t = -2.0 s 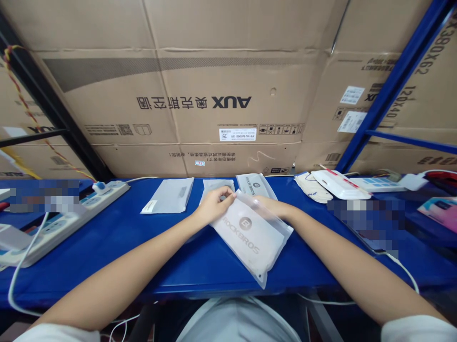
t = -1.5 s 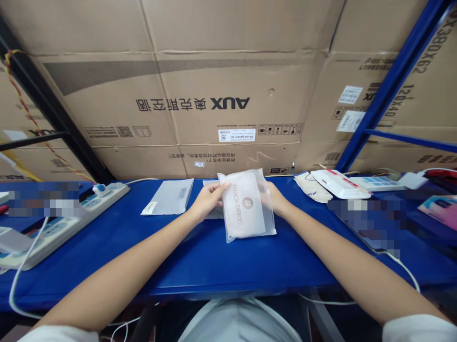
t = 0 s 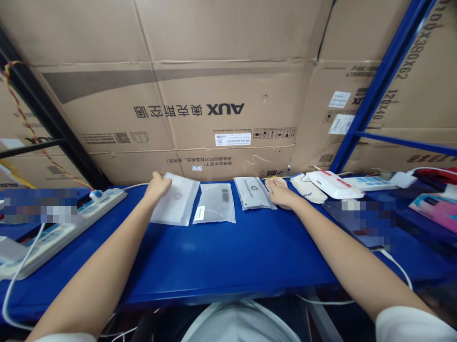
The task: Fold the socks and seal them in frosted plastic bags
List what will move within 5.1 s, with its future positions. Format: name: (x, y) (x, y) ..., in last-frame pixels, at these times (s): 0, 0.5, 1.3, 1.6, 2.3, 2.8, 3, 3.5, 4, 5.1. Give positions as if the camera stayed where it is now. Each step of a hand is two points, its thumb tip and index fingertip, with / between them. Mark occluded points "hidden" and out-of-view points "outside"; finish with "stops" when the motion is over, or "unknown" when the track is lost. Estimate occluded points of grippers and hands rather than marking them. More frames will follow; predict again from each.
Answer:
frosted ROCKBROS bag: (253, 193) (253, 193) (252, 193) (247, 191) (247, 255) (234, 228) (221, 212) (239, 230) (248, 212) (207, 200)
black socks: (253, 194) (253, 194) (251, 194) (247, 193) (246, 259) (234, 231) (221, 214) (238, 234) (247, 216) (262, 194)
left hand: (171, 184)/(165, 174) (186, 186)/(178, 175) (224, 207)/(228, 195) (224, 200)/(226, 191) (243, 214)/(241, 219) (227, 191)/(223, 199) (215, 183)/(211, 191) (229, 193)/(222, 204) (227, 187)/(224, 197) (193, 176)/(196, 180)
right hand: (271, 193)/(267, 183) (277, 182)/(284, 177) (257, 190)/(261, 189) (250, 188)/(252, 190) (235, 200)/(242, 206) (240, 202)/(251, 208) (245, 209)/(256, 212) (237, 208)/(239, 209) (241, 205)/(238, 201) (261, 183)/(261, 181)

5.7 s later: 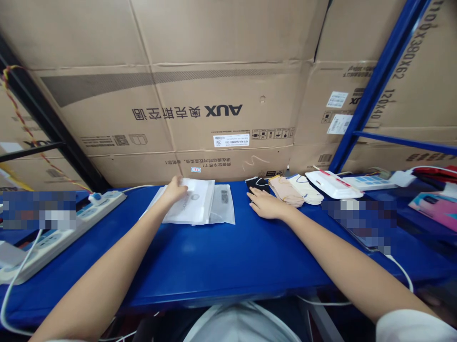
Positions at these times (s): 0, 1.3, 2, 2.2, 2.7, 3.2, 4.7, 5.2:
frosted ROCKBROS bag: (190, 201) (171, 204) (164, 203) stops
frosted bag with white label: (222, 204) (222, 204) (230, 229) (227, 235) (239, 251) (231, 239) (239, 243) (237, 212)
gray socks: hidden (216, 206) (232, 227) (230, 233) (240, 248) (233, 237) (240, 241) (239, 212)
left hand: (188, 187)/(184, 175) (183, 191)/(172, 186) (227, 222)/(224, 202) (228, 209)/(226, 203) (233, 208)/(230, 216) (225, 201)/(222, 206) (224, 201)/(220, 211) unknown
right hand: (250, 205)/(246, 195) (259, 192)/(264, 183) (239, 199)/(238, 200) (234, 197)/(236, 202) (231, 202)/(237, 209) (231, 206)/(242, 210) (228, 231)/(232, 226) (234, 199)/(235, 189)

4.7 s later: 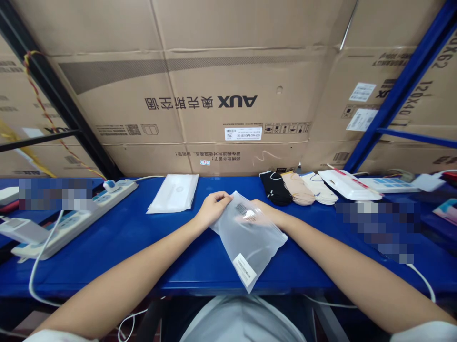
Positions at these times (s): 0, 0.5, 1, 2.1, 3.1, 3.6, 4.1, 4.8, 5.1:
frosted bag with white label: (248, 237) (248, 206) (239, 199) (174, 191) (179, 193) (174, 193) stops
gray socks: (247, 236) (247, 207) (251, 192) (249, 199) (251, 187) (250, 188) (252, 188) (250, 192) (248, 191)
right hand: (237, 225)/(240, 221) (244, 193)/(245, 183) (251, 185)/(251, 181) (239, 222)/(239, 199) (244, 200)/(245, 189) (252, 197)/(252, 186) (278, 185)/(290, 177) (273, 182)/(275, 177) (268, 189)/(271, 180)

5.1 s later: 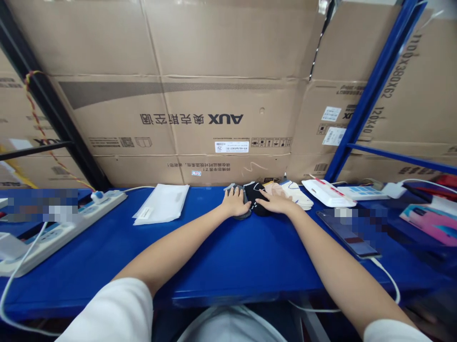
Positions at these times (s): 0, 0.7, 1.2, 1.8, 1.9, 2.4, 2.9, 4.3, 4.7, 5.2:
gray socks: (238, 201) (236, 200) (230, 205) (233, 208) (233, 209) (230, 212) (234, 217) (233, 213) stops
left hand: (252, 202)/(242, 191) (230, 193)/(232, 186) (228, 209)/(221, 203) (235, 208)/(235, 208) (235, 208)/(233, 209) (226, 205)/(227, 209) (222, 215)/(220, 211) stops
right hand: (256, 199)/(260, 190) (239, 207)/(236, 201) (233, 218)/(234, 219) (232, 219)/(243, 224) (227, 221)/(242, 224) (224, 218)/(234, 221) (229, 211)/(231, 214) (225, 216)/(230, 214) (226, 216)/(229, 214) (228, 220)/(233, 217)

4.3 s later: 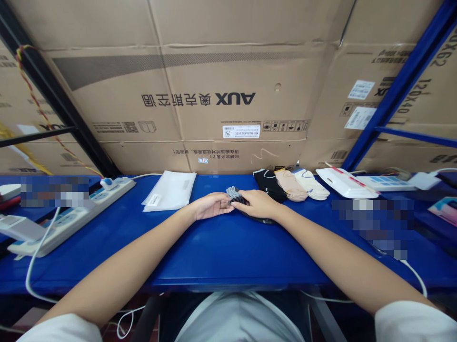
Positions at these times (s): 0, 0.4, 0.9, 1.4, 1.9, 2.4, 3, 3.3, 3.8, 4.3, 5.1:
frosted bag with white label: (171, 191) (171, 191) (171, 191) (171, 191) (171, 191) (170, 191) (216, 205) (227, 187) (240, 168) (235, 178) (225, 182)
gray socks: (241, 201) (242, 202) (241, 202) (250, 207) (236, 220) (238, 215) (240, 221) (240, 226) (236, 207) (237, 218) (238, 192)
left hand: (231, 201)/(229, 199) (232, 203)/(230, 198) (230, 200)/(230, 198) (234, 194)/(232, 197) (217, 185)/(222, 189) (191, 183)/(189, 187) (226, 199)/(227, 201) (220, 183)/(219, 187) (223, 183)/(215, 172) (234, 189)/(237, 188) (221, 189)/(226, 195)
right hand: (234, 204)/(239, 202) (235, 204)/(238, 202) (237, 208)/(241, 205) (243, 194)/(236, 191) (234, 198)/(232, 198) (238, 194)/(237, 191) (234, 198)/(231, 191) (233, 203)/(233, 201) (244, 181)/(244, 173) (236, 188)/(235, 182) (241, 188)/(238, 190)

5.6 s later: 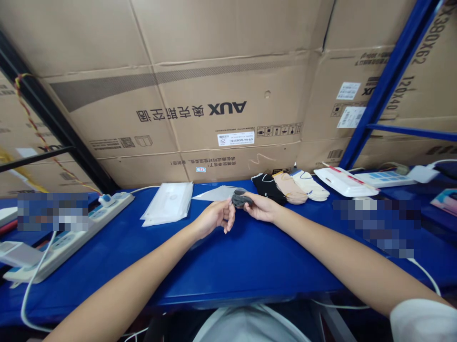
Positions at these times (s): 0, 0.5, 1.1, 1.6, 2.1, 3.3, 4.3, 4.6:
frosted bag with white label: (216, 194) (216, 194) (228, 195) (235, 209) (232, 200) (232, 197) (232, 205) (239, 210)
gray socks: (241, 199) (245, 201) (237, 200) (240, 207) (233, 203) (229, 202) (229, 205) (234, 209)
left hand: (233, 197)/(232, 215) (238, 203)/(237, 223) (222, 194)/(229, 197) (230, 197)/(235, 200) (219, 190)/(226, 194) (249, 227)/(249, 212) (225, 190)/(230, 194) (236, 198)/(238, 198)
right hand: (240, 195)/(238, 194) (241, 196)/(239, 192) (238, 194)/(235, 188) (231, 215)/(228, 208) (235, 200)/(233, 194) (228, 204)/(225, 196) (233, 208)/(230, 202) (233, 211)/(228, 202)

